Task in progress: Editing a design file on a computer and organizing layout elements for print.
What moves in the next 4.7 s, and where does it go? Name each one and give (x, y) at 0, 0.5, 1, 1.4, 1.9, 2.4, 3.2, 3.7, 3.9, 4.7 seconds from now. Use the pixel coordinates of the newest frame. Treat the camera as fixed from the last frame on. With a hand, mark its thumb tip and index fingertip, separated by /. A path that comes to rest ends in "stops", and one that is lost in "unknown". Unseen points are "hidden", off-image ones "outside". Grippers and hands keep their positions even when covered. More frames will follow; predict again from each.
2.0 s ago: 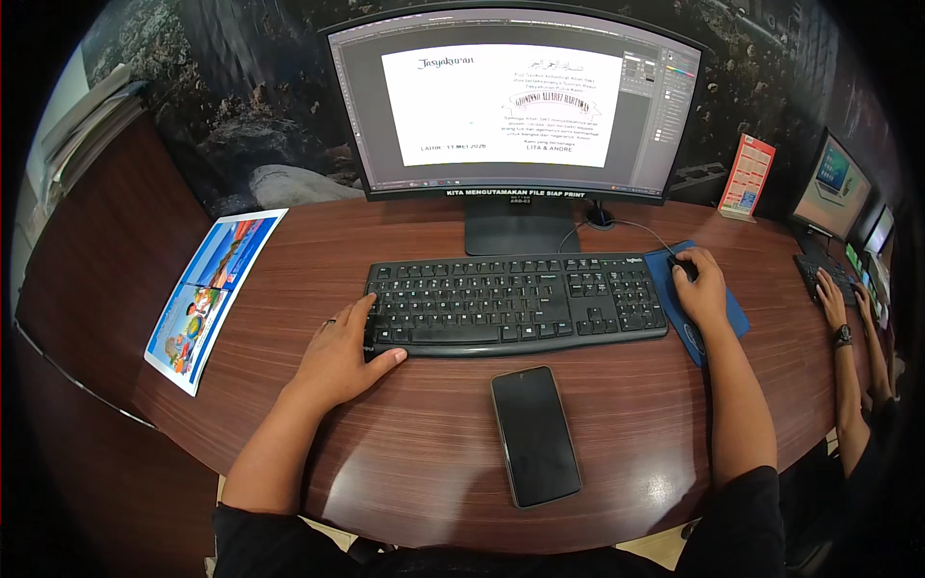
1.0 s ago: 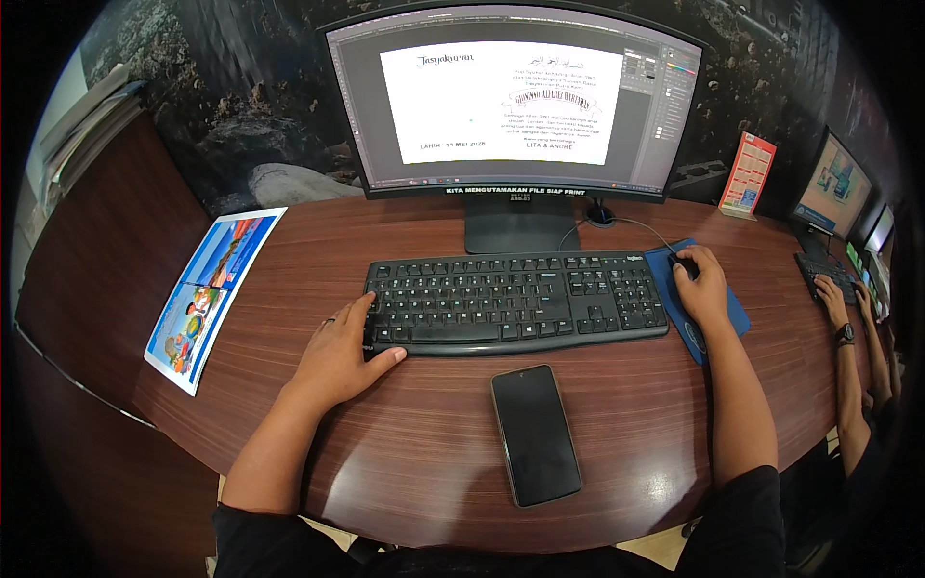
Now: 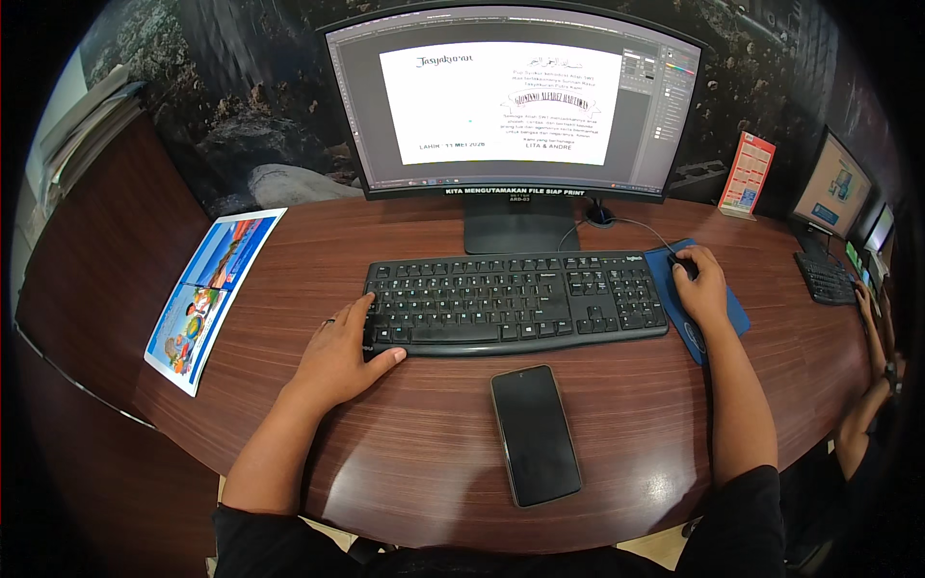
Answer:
left hand: (400, 353)/(365, 296) (400, 354)/(365, 296) (397, 354)/(364, 295) (397, 354)/(364, 294) (399, 355)/(367, 292) (386, 338)/(360, 288) (363, 327)/(374, 291) stops

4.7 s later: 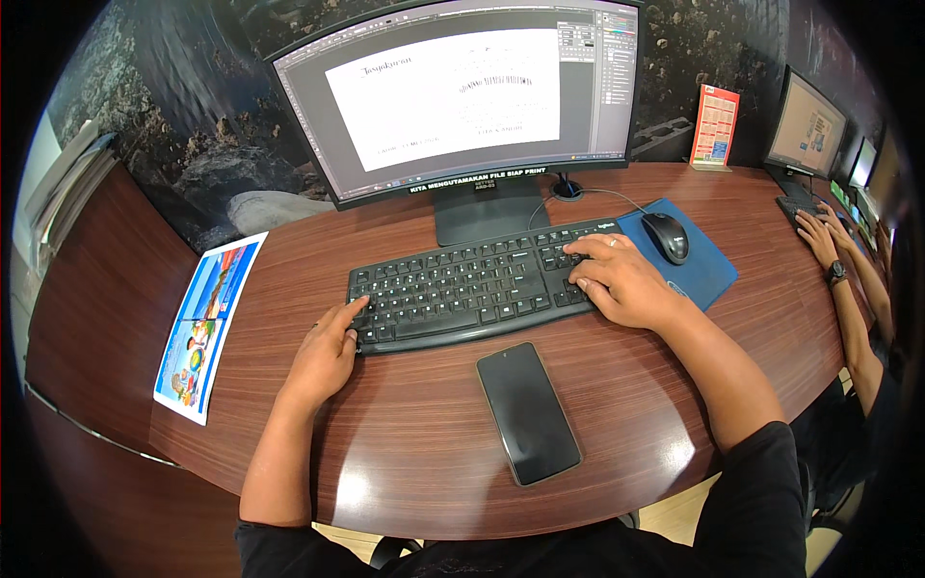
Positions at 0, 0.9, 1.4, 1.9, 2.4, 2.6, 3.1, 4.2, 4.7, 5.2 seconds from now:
right hand: (586, 282)/(579, 282) (586, 281)/(579, 282) (587, 281)/(579, 282) (588, 284)/(585, 284) (586, 292)/(585, 291) (586, 292)/(585, 291) (595, 272)/(596, 271) (656, 226)/(656, 211) stops

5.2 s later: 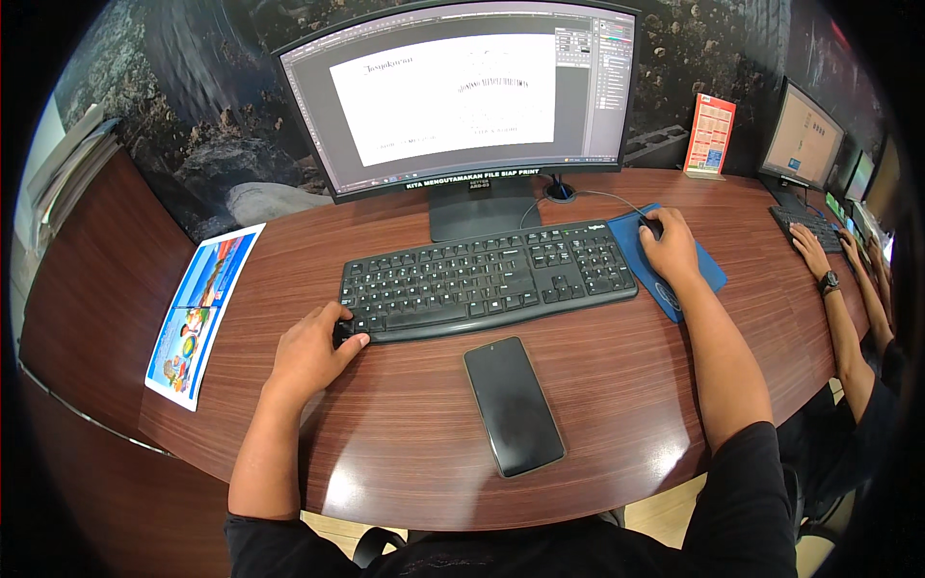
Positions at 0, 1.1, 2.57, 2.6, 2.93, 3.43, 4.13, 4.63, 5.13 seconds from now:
left hand: (364, 340)/(343, 318) (369, 337)/(341, 294) (349, 313)/(346, 273) (349, 314)/(346, 274) (347, 319)/(346, 281) (376, 333)/(346, 285) (375, 335)/(345, 308) (374, 336)/(347, 314) (373, 336)/(346, 315)
right hand: (645, 229)/(650, 216) (645, 228)/(649, 216) (620, 245)/(613, 235) (620, 245)/(613, 235) (622, 245)/(619, 241) (644, 230)/(647, 214) stops

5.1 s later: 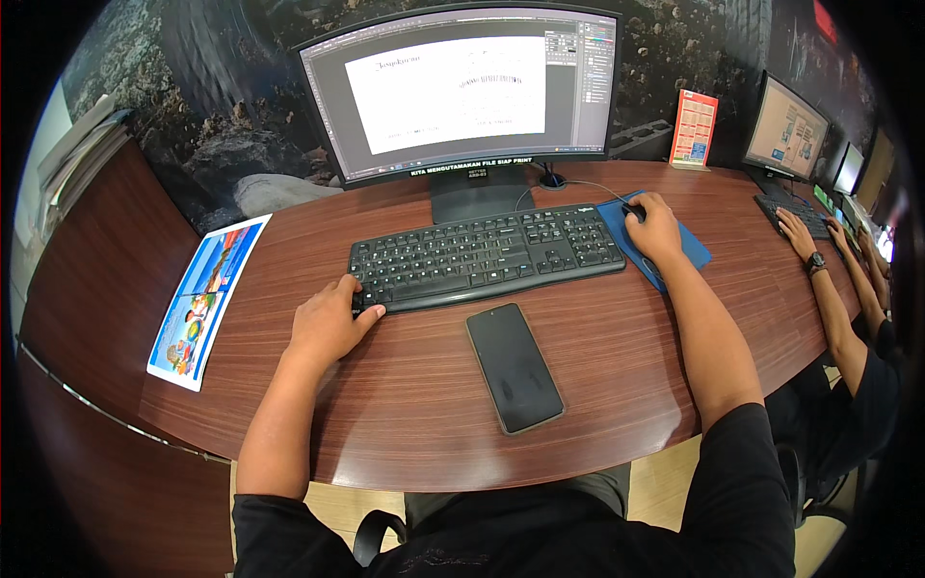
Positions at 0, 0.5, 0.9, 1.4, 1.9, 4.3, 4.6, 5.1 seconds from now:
right hand: (632, 216)/(633, 202) (621, 227)/(620, 200) (631, 212)/(635, 197) (630, 215)/(631, 202) (631, 214)/(632, 202) (649, 342)/(648, 336) (592, 258)/(586, 251) (570, 273)/(570, 267)

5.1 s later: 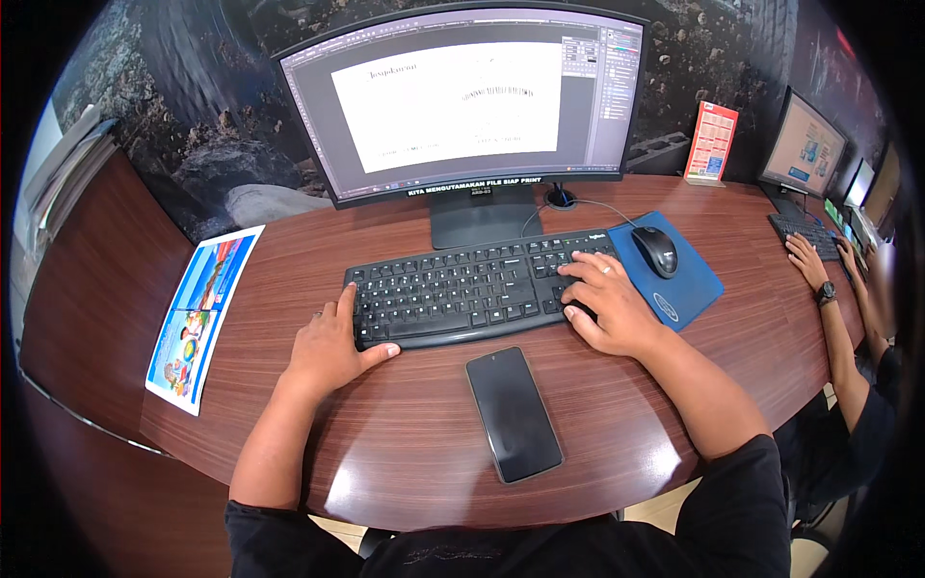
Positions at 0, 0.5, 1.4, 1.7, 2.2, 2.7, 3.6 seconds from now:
black wired computer mouse: (655, 251) (649, 234) stops
right hand: (573, 309)/(573, 302) (642, 233)/(648, 220) stops

